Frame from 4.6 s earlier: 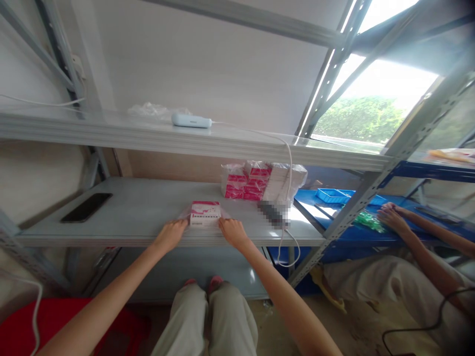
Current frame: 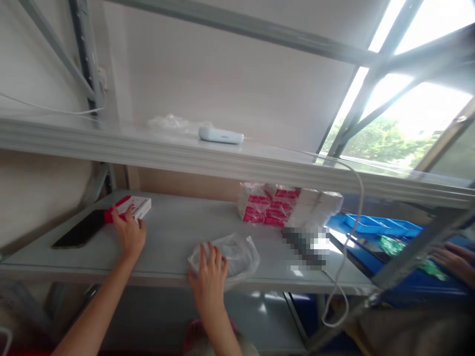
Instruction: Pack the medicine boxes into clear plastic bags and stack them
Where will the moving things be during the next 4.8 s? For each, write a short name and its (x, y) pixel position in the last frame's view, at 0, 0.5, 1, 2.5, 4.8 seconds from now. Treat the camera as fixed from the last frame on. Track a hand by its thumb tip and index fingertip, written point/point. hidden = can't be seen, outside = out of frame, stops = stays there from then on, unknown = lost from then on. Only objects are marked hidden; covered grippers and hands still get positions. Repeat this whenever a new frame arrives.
clear plastic bag: (226, 257) (222, 253) (235, 270) (223, 234) (184, 263)
left hand: (142, 219)/(132, 205) (218, 280)/(215, 255) (246, 280)/(239, 275) (214, 230)/(214, 245) (149, 280)/(144, 270)
right hand: (192, 269)/(197, 247) (236, 253)/(216, 245) (259, 269)/(233, 256) (237, 251)/(226, 238) (165, 232)/(166, 234)

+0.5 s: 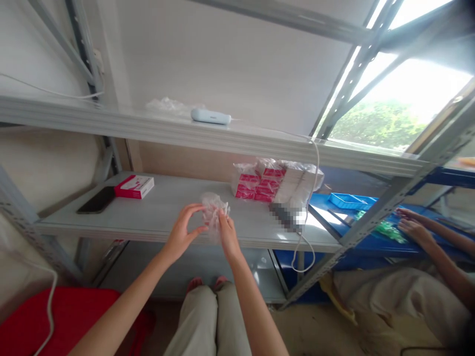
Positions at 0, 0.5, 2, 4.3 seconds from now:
clear plastic bag: (214, 215) (222, 224) (217, 204) (184, 225)
left hand: (207, 225)/(206, 210) (226, 222)/(222, 220) (209, 200)/(209, 211) (157, 233)/(153, 229)
right hand: (221, 208)/(208, 206) (235, 214)/(219, 210) (226, 214)/(218, 205) (168, 201)/(169, 203)

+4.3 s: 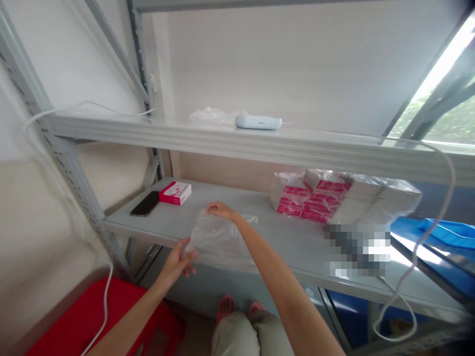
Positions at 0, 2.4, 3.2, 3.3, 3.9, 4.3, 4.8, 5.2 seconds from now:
clear plastic bag: (221, 240) (170, 228) stops
pink and white medicine box: (294, 187) (295, 190) (272, 233) (267, 237) (268, 242) (272, 238) stops
clear plastic bag: (291, 184) (289, 189) (269, 234) (268, 233) (265, 228) (263, 242) (264, 240) (264, 256)
left hand: (195, 247)/(190, 240) (250, 201)/(251, 203) (270, 231)/(265, 230) (259, 222)/(252, 222) (265, 247)/(270, 240) (240, 248)/(242, 239) (248, 223)/(248, 222) (238, 246)/(242, 239)
right hand: (206, 212)/(207, 214) (301, 178)/(296, 173) (295, 234)/(291, 234) (308, 238)/(303, 236) (277, 242)/(272, 235) unknown

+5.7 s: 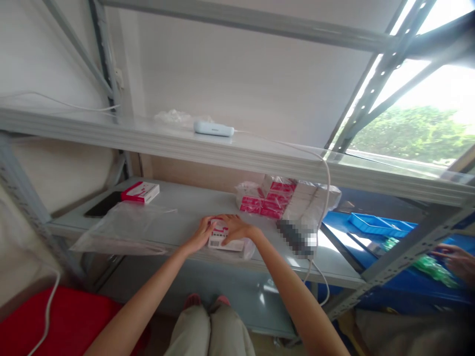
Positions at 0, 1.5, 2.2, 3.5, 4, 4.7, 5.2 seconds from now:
pink and white medicine box: (225, 235) (146, 185) (142, 186) (140, 186) stops
left hand: (215, 221)/(215, 218) (134, 192)/(134, 193) (130, 197)/(123, 199) (128, 195)/(123, 199) (126, 196)/(122, 199) (123, 196)/(118, 199) (113, 186)/(116, 181)
right hand: (224, 246)/(215, 218) (146, 196)/(159, 182) (141, 195)/(156, 184) (141, 198)/(150, 191) (143, 197)/(151, 190) (144, 198)/(150, 189) (163, 192)/(164, 186)

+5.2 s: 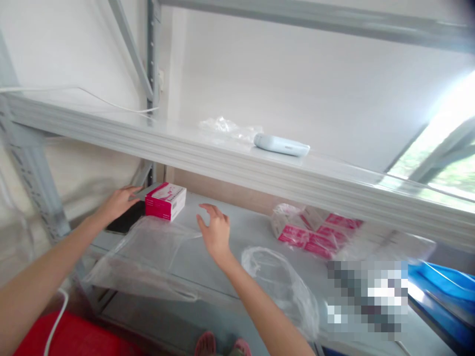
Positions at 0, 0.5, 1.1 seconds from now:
clear plastic bag: (281, 287) (285, 301) outside
left hand: (140, 199)/(143, 192) (162, 219)/(165, 218) outside/(287, 301)
right hand: (201, 217)/(200, 209) (256, 275)/(255, 277) outside/(412, 335)

